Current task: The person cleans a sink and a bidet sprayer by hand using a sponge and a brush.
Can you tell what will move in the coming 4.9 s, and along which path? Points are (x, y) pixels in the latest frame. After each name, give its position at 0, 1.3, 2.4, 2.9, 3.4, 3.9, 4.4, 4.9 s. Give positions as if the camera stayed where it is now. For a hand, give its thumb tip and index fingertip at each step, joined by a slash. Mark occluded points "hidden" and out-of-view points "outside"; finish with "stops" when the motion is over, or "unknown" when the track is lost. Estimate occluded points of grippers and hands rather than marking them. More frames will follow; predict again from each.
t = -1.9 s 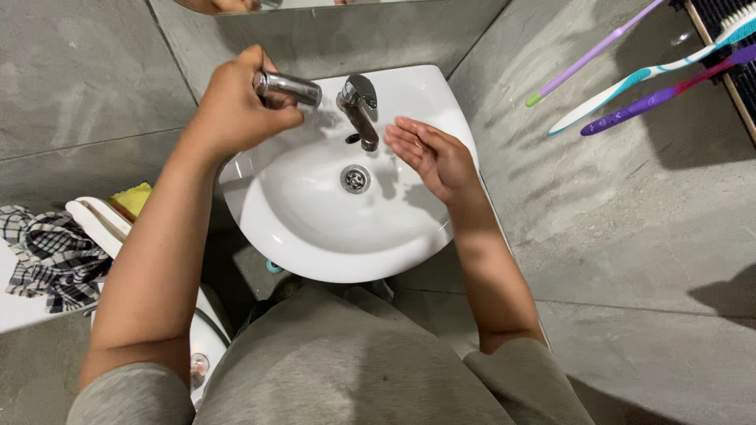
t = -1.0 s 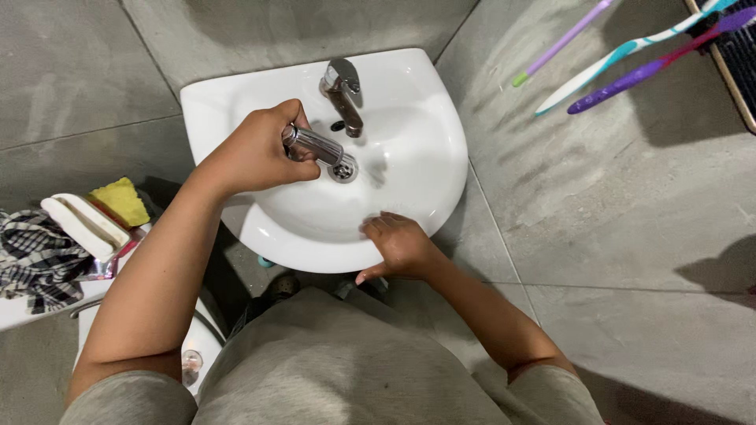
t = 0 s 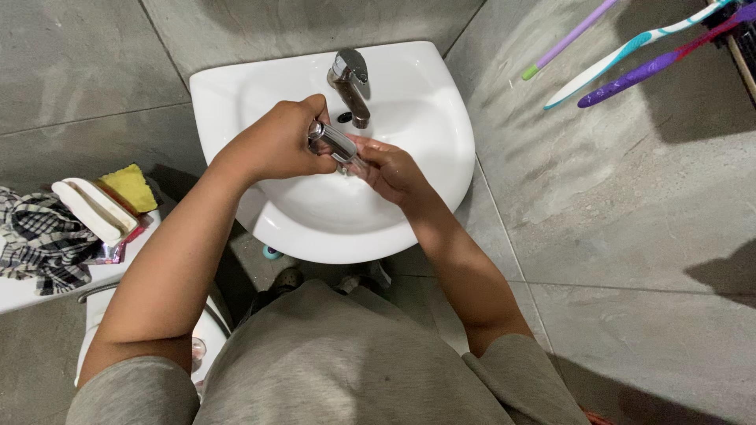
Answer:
chrome bidet sprayer: (330, 141) (261, 120) (209, 113) (160, 101) (177, 101) (248, 100) (218, 79) (202, 74)
left hand: (331, 168)/(321, 135) (270, 149)/(254, 118) (222, 142)/(202, 113) (178, 124)/(149, 97) (196, 123)/(169, 95) (256, 123)/(233, 94) (232, 99)/(204, 74) (218, 95)/(190, 69)
right hand: (363, 146)/(345, 143) (308, 122)/(289, 111) (307, 128)/(292, 124) (203, 147)/(199, 128) (297, 143)/(309, 106) (289, 127)/(275, 112) (266, 102)/(295, 57) (231, 176)/(218, 162)

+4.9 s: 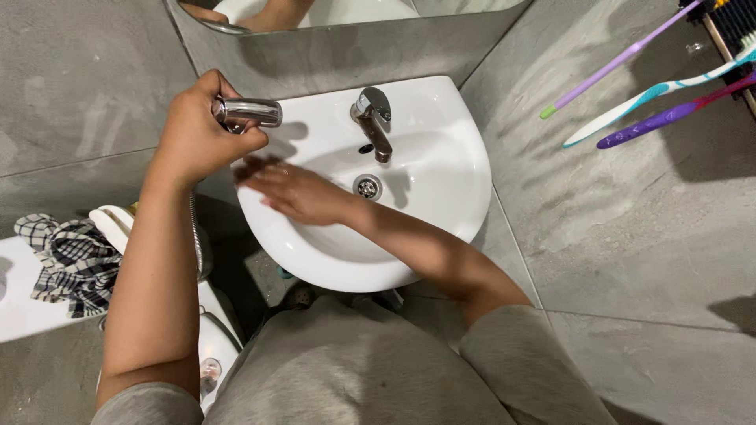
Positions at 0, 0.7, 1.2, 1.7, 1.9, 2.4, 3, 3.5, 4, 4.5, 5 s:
chrome bidet sprayer: (244, 112) (311, 130) (297, 123) (349, 177) (295, 117) (307, 124) (312, 115) (323, 70) (317, 74) (311, 123) (309, 134)
left hand: (258, 131)/(234, 108) (319, 154)/(299, 125) (301, 137)/(284, 114) (339, 188)/(332, 165) (306, 141)/(289, 117) (316, 152)/(301, 128) (319, 141)/(306, 116) (334, 93)/(310, 62) (330, 94)/(303, 65) (319, 145)/(300, 120) (316, 156)/(298, 129)
right hand: (262, 203)/(250, 190) (406, 209)/(397, 206) (370, 160)/(355, 156) (433, 156)/(417, 146) (449, 158)/(434, 148) (442, 165)/(426, 158) (430, 148)/(409, 144) (392, 75)/(380, 68) (397, 78)/(388, 71) (388, 145)/(398, 133) (369, 163)/(386, 131)

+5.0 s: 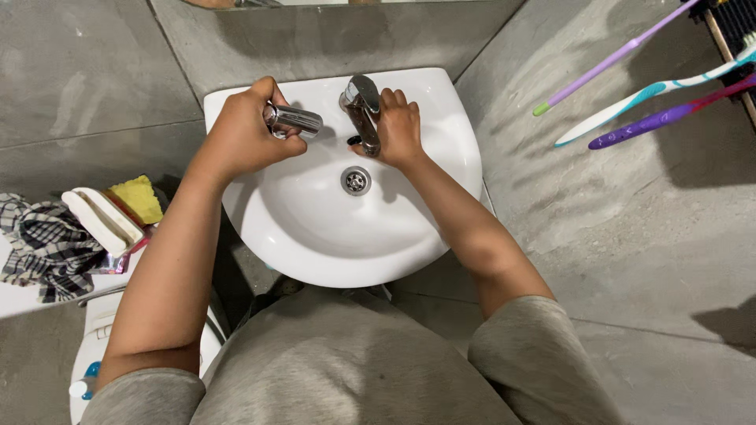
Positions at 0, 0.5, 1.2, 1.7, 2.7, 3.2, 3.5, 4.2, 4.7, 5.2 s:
chrome bidet sprayer: (292, 119) (300, 129) (303, 146) (310, 156) (302, 114) (267, 89) (267, 94) (277, 93) (278, 86) (315, 87)
left hand: (299, 142)/(280, 114) (306, 152)/(288, 128) (308, 165)/(291, 140) (312, 172)/(300, 144) (312, 133)/(289, 106) (275, 106)/(248, 84) (276, 111)/(253, 87) (287, 110)/(266, 88) (290, 104)/(266, 82) (320, 106)/(299, 76)
right hand: (357, 151)/(375, 118) (349, 147)/(374, 115) (364, 132)/(364, 104) (364, 153)/(349, 160) (416, 126)/(412, 84) (400, 120)/(384, 82) (396, 126)/(381, 88) (390, 148)/(376, 116) (405, 132)/(386, 93) (409, 116)/(396, 77)

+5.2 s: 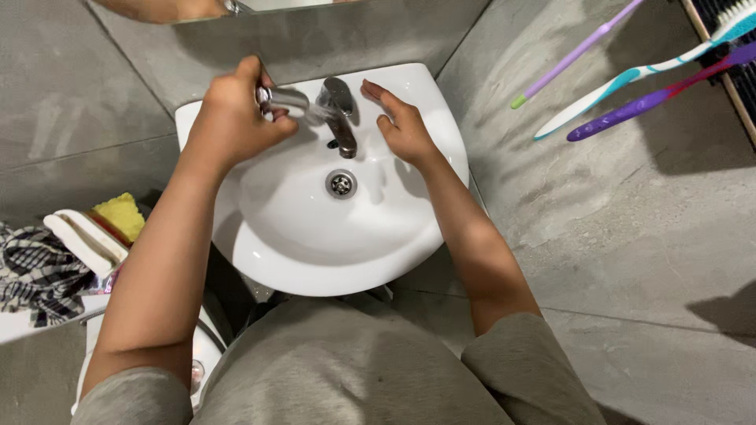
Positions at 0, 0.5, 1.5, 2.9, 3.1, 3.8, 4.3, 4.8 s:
chrome bidet sprayer: (281, 99) (317, 75) (281, 85) (276, 76) (280, 79) (340, 114) (227, 81) (168, 118)
left hand: (289, 118)/(264, 90) (320, 93)/(298, 58) (291, 100)/(264, 75) (291, 90)/(261, 67) (296, 96)/(266, 71) (344, 132)/(326, 101) (245, 99)/(208, 72) (184, 142)/(154, 115)
right hand: (384, 120)/(367, 81) (393, 95)/(379, 71) (359, 106)/(343, 97) (388, 94)/(402, 65) (342, 129)/(345, 84) (362, 130)/(355, 132) (374, 110)/(367, 113) (273, 153)/(266, 115)

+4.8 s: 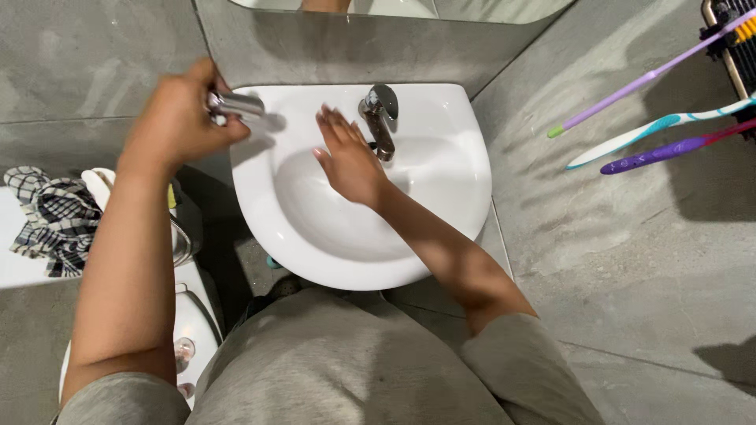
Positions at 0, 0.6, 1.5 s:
chrome bidet sprayer: (233, 105) (241, 129) (313, 182)
left hand: (242, 129)/(221, 100) (246, 152)/(227, 117) (309, 205)/(308, 173)
right hand: (315, 152)/(315, 116) (271, 236)/(244, 194) (362, 233)/(357, 206)

